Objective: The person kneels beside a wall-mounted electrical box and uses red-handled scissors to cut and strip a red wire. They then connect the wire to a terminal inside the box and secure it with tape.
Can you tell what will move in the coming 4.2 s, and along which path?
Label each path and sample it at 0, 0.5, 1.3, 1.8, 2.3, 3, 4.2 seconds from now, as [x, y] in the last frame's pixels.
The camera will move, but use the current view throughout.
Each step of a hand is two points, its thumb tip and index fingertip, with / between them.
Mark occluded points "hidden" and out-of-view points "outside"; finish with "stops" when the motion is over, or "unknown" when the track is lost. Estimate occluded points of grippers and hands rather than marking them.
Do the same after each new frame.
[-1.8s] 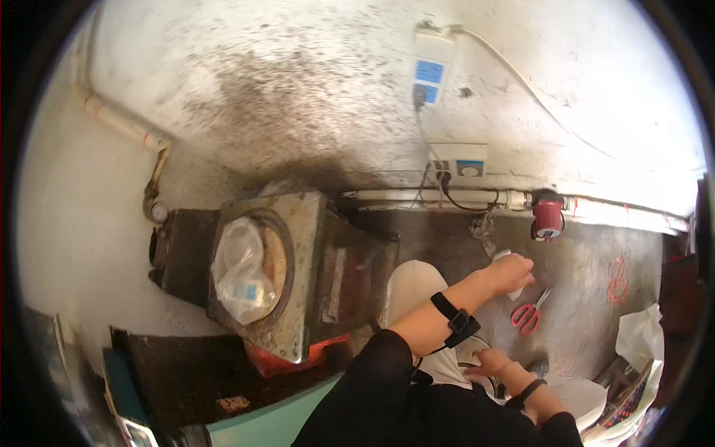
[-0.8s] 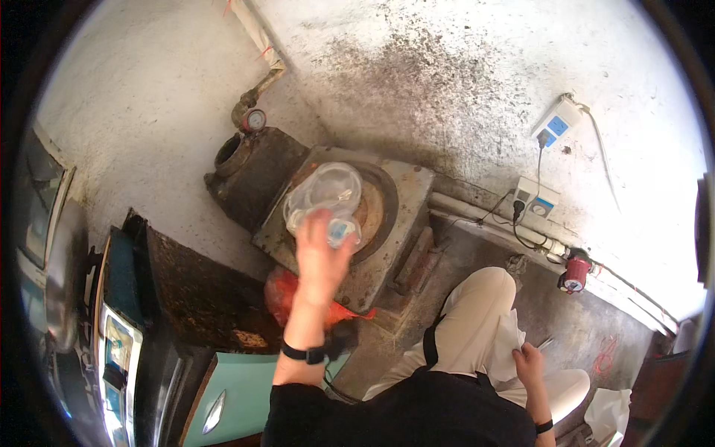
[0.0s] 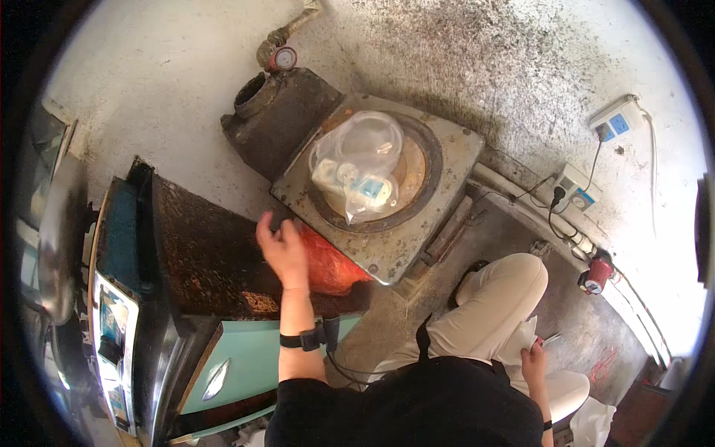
small white cloth strip: [518, 342] [520, 346] [527, 339] [535, 318] [545, 359] [562, 262] [565, 244]
left hand: [284, 222]/[270, 214] [298, 248]/[288, 241] [394, 299]/[392, 291] [520, 340]/[548, 308] [550, 321]/[553, 313] [544, 236]/[541, 230] [555, 242]/[561, 226]
right hand: [522, 353]/[525, 345] [525, 354]/[526, 346] [529, 352]/[530, 343] [532, 341]/[547, 332] [548, 386]/[555, 383] [588, 284]/[586, 288] [572, 256]/[580, 243]

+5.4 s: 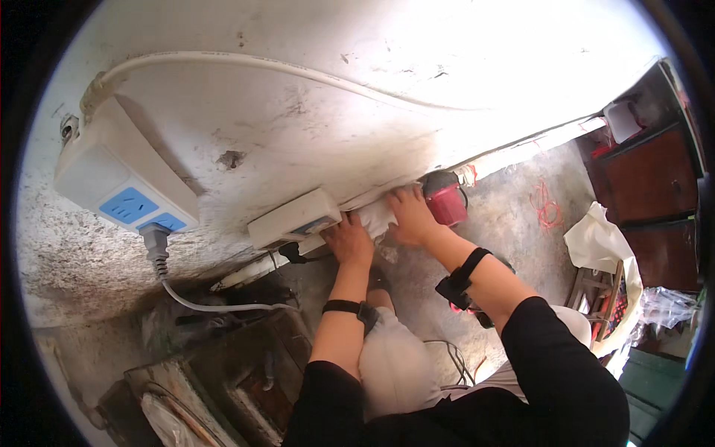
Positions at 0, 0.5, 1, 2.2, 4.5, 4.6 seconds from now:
red-handled scissors: [457, 304] [457, 304] [457, 304] [467, 289] [378, 216] [373, 218]
small white cloth strip: [377, 218] [379, 218] [378, 218] [374, 214] [363, 223] [350, 230]
left hand: [360, 228]/[351, 211] [347, 236]/[338, 218] [355, 232]/[340, 214] [339, 233]/[330, 218] [358, 238]/[352, 230] [362, 250]/[358, 244]
right hand: [396, 220]/[391, 199] [413, 203]/[411, 193] [407, 207]/[402, 191] [459, 299]/[460, 299] [389, 218]/[375, 212] [384, 219]/[371, 214]

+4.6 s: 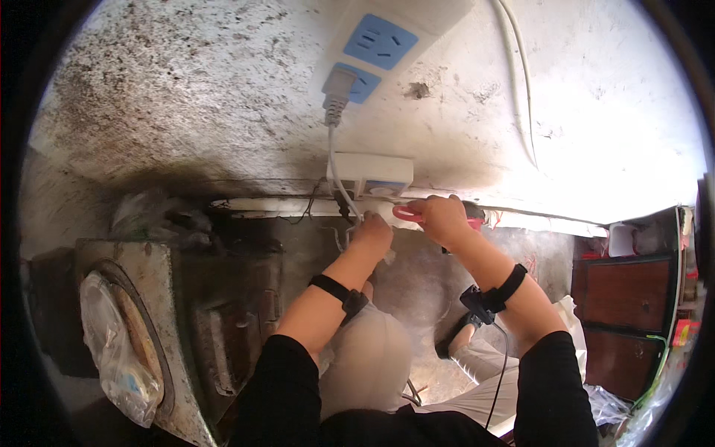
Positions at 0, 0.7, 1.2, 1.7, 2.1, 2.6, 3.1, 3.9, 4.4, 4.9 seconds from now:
red-handled scissors: [409, 212] [395, 213] [397, 214] [403, 217] [396, 213] [398, 218] [392, 209] [403, 206] [408, 206] [408, 230]
small white cloth strip: [387, 212] [363, 212] stops
left hand: [381, 236]/[378, 230] [539, 339]/[536, 350] [544, 333]/[548, 339] [551, 325]/[554, 330] [555, 318]/[557, 323] [556, 320]/[559, 321] [558, 311]/[563, 309] [561, 296]/[567, 293] stops
right hand: [420, 218]/[410, 209] [408, 218]/[397, 208] [412, 223]/[398, 205] [420, 227]/[407, 209] [415, 223]/[400, 206] [414, 227]/[400, 211] [410, 213]/[397, 203] [419, 209]/[409, 201] [422, 209]/[415, 201] [424, 232]/[412, 227]

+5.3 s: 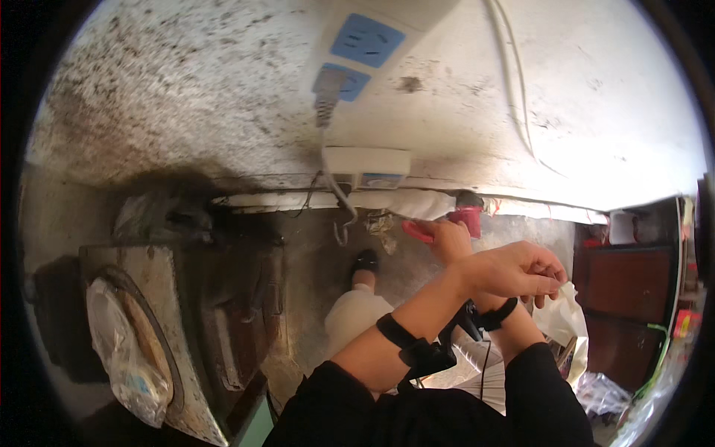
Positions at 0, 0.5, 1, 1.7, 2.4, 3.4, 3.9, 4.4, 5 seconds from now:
red-handled scissors: [416, 229] [452, 236] [445, 233] [451, 246] [421, 293] [424, 298] stops
large cream cloth: [564, 318] [564, 318] [564, 318] [564, 318] [564, 318] [564, 318] [564, 318] [568, 364] [561, 354]
left hand: [551, 293]/[560, 287] [539, 329]/[540, 320] [540, 323]/[544, 312] [535, 325]/[542, 313] [519, 244]/[521, 245] [507, 228]/[508, 230] [490, 215]/[488, 216] [461, 230]/[455, 231] [415, 248]/[406, 246]
right hand: [428, 236]/[421, 222] [462, 248]/[460, 231] [457, 240]/[452, 225] [454, 254]/[456, 242] [421, 306]/[425, 301] [407, 314]/[410, 305] [436, 290]/[438, 280] [531, 416]/[526, 416] [456, 384]/[461, 382]

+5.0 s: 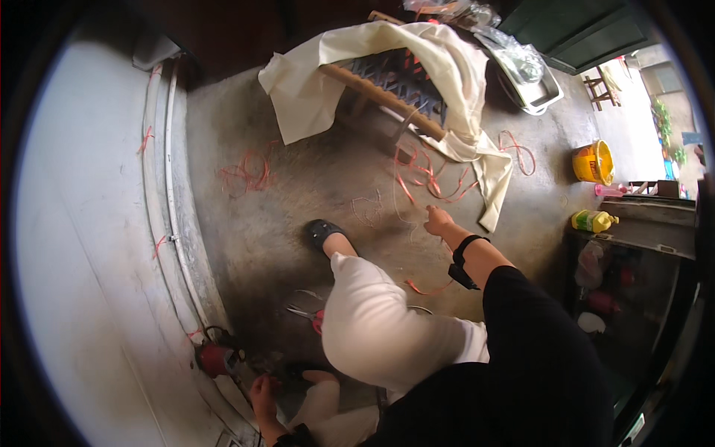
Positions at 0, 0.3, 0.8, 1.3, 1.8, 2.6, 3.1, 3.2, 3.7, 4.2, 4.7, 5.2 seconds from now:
red-handled scissors: [313, 317] [313, 317] [313, 317] [313, 317] [313, 317] [313, 317] [313, 317] [313, 317] [313, 317] [313, 317] [325, 309] [328, 308]
thin reddish string: [366, 207] [366, 207] [366, 209] [361, 204] outside outside outside outside [247, 406] [215, 421] outside outside
long red plastic ribbon: [420, 184] [421, 199] [415, 188] [415, 188] hidden hidden hidden hidden hidden hidden hidden hidden
left hand: [264, 377]/[267, 375] [270, 363]/[273, 359] [276, 371]/[280, 366] [276, 371]/[277, 363] [312, 411]/[293, 391] outside outside outside [244, 434]/[245, 431] [218, 438]/[220, 436] outside/[214, 446] outside
right hand: [428, 223]/[428, 209] [430, 239]/[429, 235] [375, 206]/[379, 197] [357, 194]/[359, 197] [298, 416]/[289, 416] [231, 364]/[225, 350] outside outside [261, 335]/[260, 329] [207, 373]/[205, 367] [332, 313]/[333, 305] [336, 313]/[336, 299]

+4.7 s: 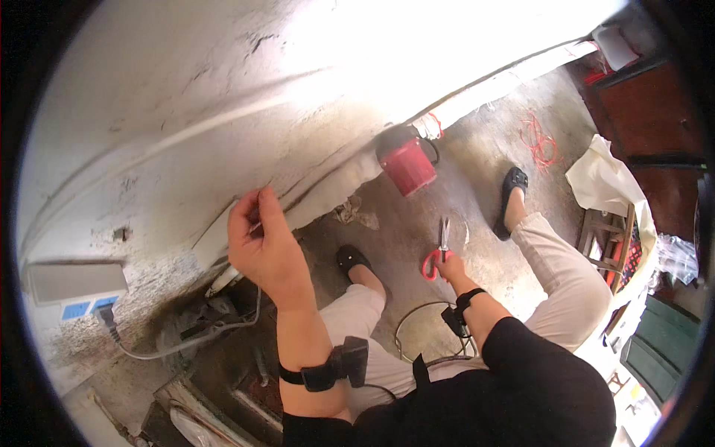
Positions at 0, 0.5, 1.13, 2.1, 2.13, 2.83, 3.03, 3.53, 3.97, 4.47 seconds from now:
red-handled scissors: [440, 253] [440, 255] [442, 250] [362, 180] [362, 180] [356, 179] [357, 177] [361, 173] [365, 167] [360, 172]
thin reddish string: [268, 187] [265, 222] [266, 177] [300, 181] stops
left hand: [262, 193]/[260, 193] [268, 198]/[267, 196] [269, 183]/[270, 180] [293, 167]/[299, 171] [292, 167]/[298, 171] [293, 169]/[297, 174] [292, 170]/[293, 174] [295, 175]/[296, 176] stops
right hand: [435, 260]/[441, 258] [435, 264]/[447, 258] [443, 252]/[450, 255] [392, 202]/[382, 181] [391, 200]/[382, 183] [384, 194]/[374, 183] [387, 195]/[376, 183] [388, 199]/[378, 176] [393, 196]/[387, 167] [390, 200]/[387, 175]

